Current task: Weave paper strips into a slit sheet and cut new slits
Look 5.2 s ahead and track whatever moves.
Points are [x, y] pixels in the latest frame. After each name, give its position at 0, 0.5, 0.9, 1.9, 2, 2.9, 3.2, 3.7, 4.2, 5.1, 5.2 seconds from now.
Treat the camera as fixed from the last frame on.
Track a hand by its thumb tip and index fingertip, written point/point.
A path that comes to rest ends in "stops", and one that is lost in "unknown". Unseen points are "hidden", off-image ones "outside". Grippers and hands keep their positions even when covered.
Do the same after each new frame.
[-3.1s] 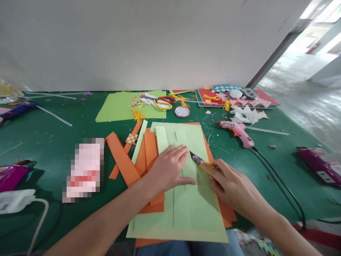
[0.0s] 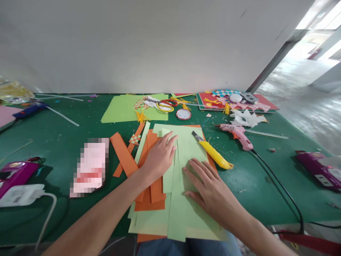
yellow utility knife: [212, 151] [212, 151] [212, 151] [212, 151] [212, 151] [214, 152] [219, 179] [223, 186] [222, 187] [216, 187] [215, 187]
pale green paper strip: [168, 164] [167, 162] [156, 131] [179, 150] [179, 148] [180, 144] stops
left hand: [175, 145]/[178, 136] [168, 145]/[179, 135] [154, 126]/[149, 116] [186, 152]/[192, 148] [189, 159]/[193, 153] [191, 169]/[194, 159] [190, 166]/[193, 158] unknown
right hand: [187, 191]/[184, 170] [182, 181]/[178, 161] [176, 195]/[174, 171] [194, 171]/[197, 180] [196, 171]/[199, 179] [221, 161]/[213, 146] [233, 188]/[216, 173] [235, 195]/[218, 181] [233, 198]/[216, 182] [224, 199]/[211, 183] [223, 198]/[211, 183]

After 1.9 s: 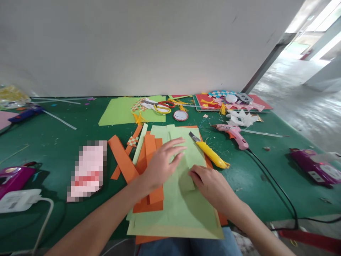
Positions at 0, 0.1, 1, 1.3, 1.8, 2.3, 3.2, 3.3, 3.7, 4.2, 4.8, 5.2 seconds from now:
yellow utility knife: [209, 152] [209, 152] [211, 152] [216, 178] [220, 185] [219, 186] [213, 187] [212, 187] [213, 184] [209, 173] [209, 172] [211, 181]
pale green paper strip: [176, 151] [175, 149] [177, 146] [178, 146] [179, 146] [179, 146] [179, 147] [180, 147] [180, 147] [179, 147] [182, 150] [185, 156]
left hand: [182, 153]/[189, 149] [186, 160]/[190, 154] [188, 169]/[191, 159] [187, 166]/[191, 158] unknown
right hand: [192, 171]/[195, 181] [193, 171]/[196, 180] [217, 161]/[209, 147] [229, 187]/[213, 173] [232, 194]/[215, 180] [230, 196]/[213, 181] [221, 198]/[208, 183] [220, 197]/[208, 182] [222, 195]/[210, 180] [215, 181]/[206, 169] [214, 180]/[206, 168] [217, 189]/[209, 176]

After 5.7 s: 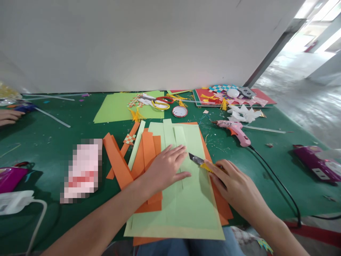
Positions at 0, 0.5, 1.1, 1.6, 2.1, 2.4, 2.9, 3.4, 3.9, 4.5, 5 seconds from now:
yellow utility knife: [208, 166] [205, 158] [209, 168] [204, 157] [208, 166] [208, 166] [204, 156] [211, 148] [219, 155] stops
pale green paper strip: [183, 155] [183, 156] [186, 166] [185, 166] [188, 180] [189, 181] [189, 181] [188, 181] [187, 177] [183, 166] [179, 158]
left hand: [193, 175]/[189, 154] [193, 177]/[188, 155] [193, 176]/[188, 152] [192, 176]/[188, 152] [194, 176]/[190, 160] [193, 177]/[189, 156] [192, 177]/[187, 156] [193, 178]/[188, 157] [174, 153]/[177, 147] [172, 153]/[174, 153] [151, 135]/[152, 132]
right hand: [213, 175]/[205, 163] [209, 165]/[203, 155] [213, 176]/[205, 163] [209, 163]/[202, 154] [212, 172]/[205, 160] [212, 173]/[205, 161] [208, 162]/[202, 153] [213, 156]/[209, 142] [188, 202]/[182, 180] [181, 176]/[178, 157] [171, 192]/[167, 166]

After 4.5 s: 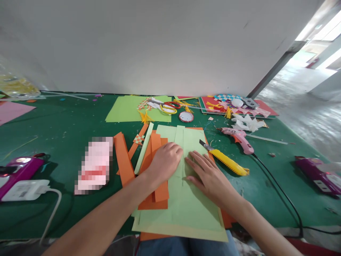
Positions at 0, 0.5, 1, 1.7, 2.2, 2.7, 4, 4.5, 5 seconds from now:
yellow utility knife: [225, 159] [225, 159] [225, 159] [225, 159] [225, 159] [225, 159] [231, 191] stops
pale green paper strip: [190, 167] [187, 159] [186, 158] hidden hidden hidden hidden hidden hidden
orange paper strip: [157, 154] [157, 154] [161, 168] [193, 157] [194, 158] [194, 148] stops
left hand: [180, 154]/[181, 155] [161, 136]/[162, 133] [161, 142]/[157, 134] [186, 149]/[186, 134] [191, 160]/[192, 150] [192, 160]/[193, 154] [199, 173]/[200, 162] stops
right hand: [188, 176]/[185, 159] [179, 190]/[175, 166] [169, 202]/[167, 174] [195, 166]/[195, 151] [197, 178]/[194, 166] [196, 168]/[192, 161] [238, 199]/[224, 189] [235, 200]/[221, 189] [236, 202]/[221, 189]

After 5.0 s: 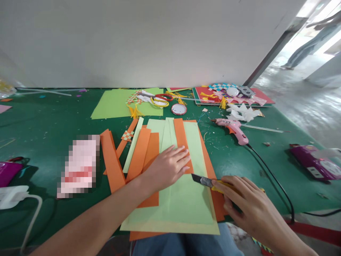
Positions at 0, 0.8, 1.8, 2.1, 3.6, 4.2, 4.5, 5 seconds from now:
yellow utility knife: [222, 186] [218, 188] [213, 184] [210, 175] [208, 174] [204, 161] [206, 171] [204, 164]
orange paper strip: [182, 144] [182, 144] [182, 144] [182, 144] [185, 156] [184, 156] [186, 165] [187, 165]
left hand: [189, 169]/[192, 158] [189, 168]/[192, 157] [189, 168]/[192, 158] [189, 168]/[191, 157] [191, 173]/[189, 152] [192, 175]/[189, 153] [196, 181]/[188, 159] [196, 181]/[186, 154]
right hand: [228, 196]/[213, 184] [225, 197]/[211, 185] [219, 194]/[207, 180] [215, 184]/[205, 171] [213, 183]/[204, 170] [209, 169]/[201, 158] [211, 179]/[202, 167] [208, 170]/[199, 159]

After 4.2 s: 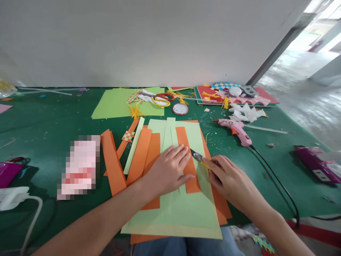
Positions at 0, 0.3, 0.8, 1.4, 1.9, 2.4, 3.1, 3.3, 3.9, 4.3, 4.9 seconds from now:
yellow utility knife: [207, 164] [209, 174] [206, 166] [202, 152] [200, 146] [197, 141] [211, 147] stops
orange paper strip: [186, 158] [188, 167] [189, 167] [188, 167] [188, 167] [188, 167] [187, 167] [186, 164] [179, 155] stops
orange paper strip: [140, 156] [140, 156] [140, 156] [140, 156] [140, 156] [140, 156] [140, 156] [139, 161] [139, 165] [141, 173] [206, 129]
left hand: [195, 177]/[191, 155] [199, 184]/[190, 161] stops
right hand: [212, 171]/[203, 160] [214, 182]/[205, 169] [211, 173]/[202, 161] [207, 159]/[197, 149] [202, 151]/[195, 141] [199, 146]/[193, 137] [188, 216]/[183, 180] [185, 208]/[179, 179] [133, 208]/[136, 179] [144, 199]/[146, 204] [234, 165]/[237, 163]

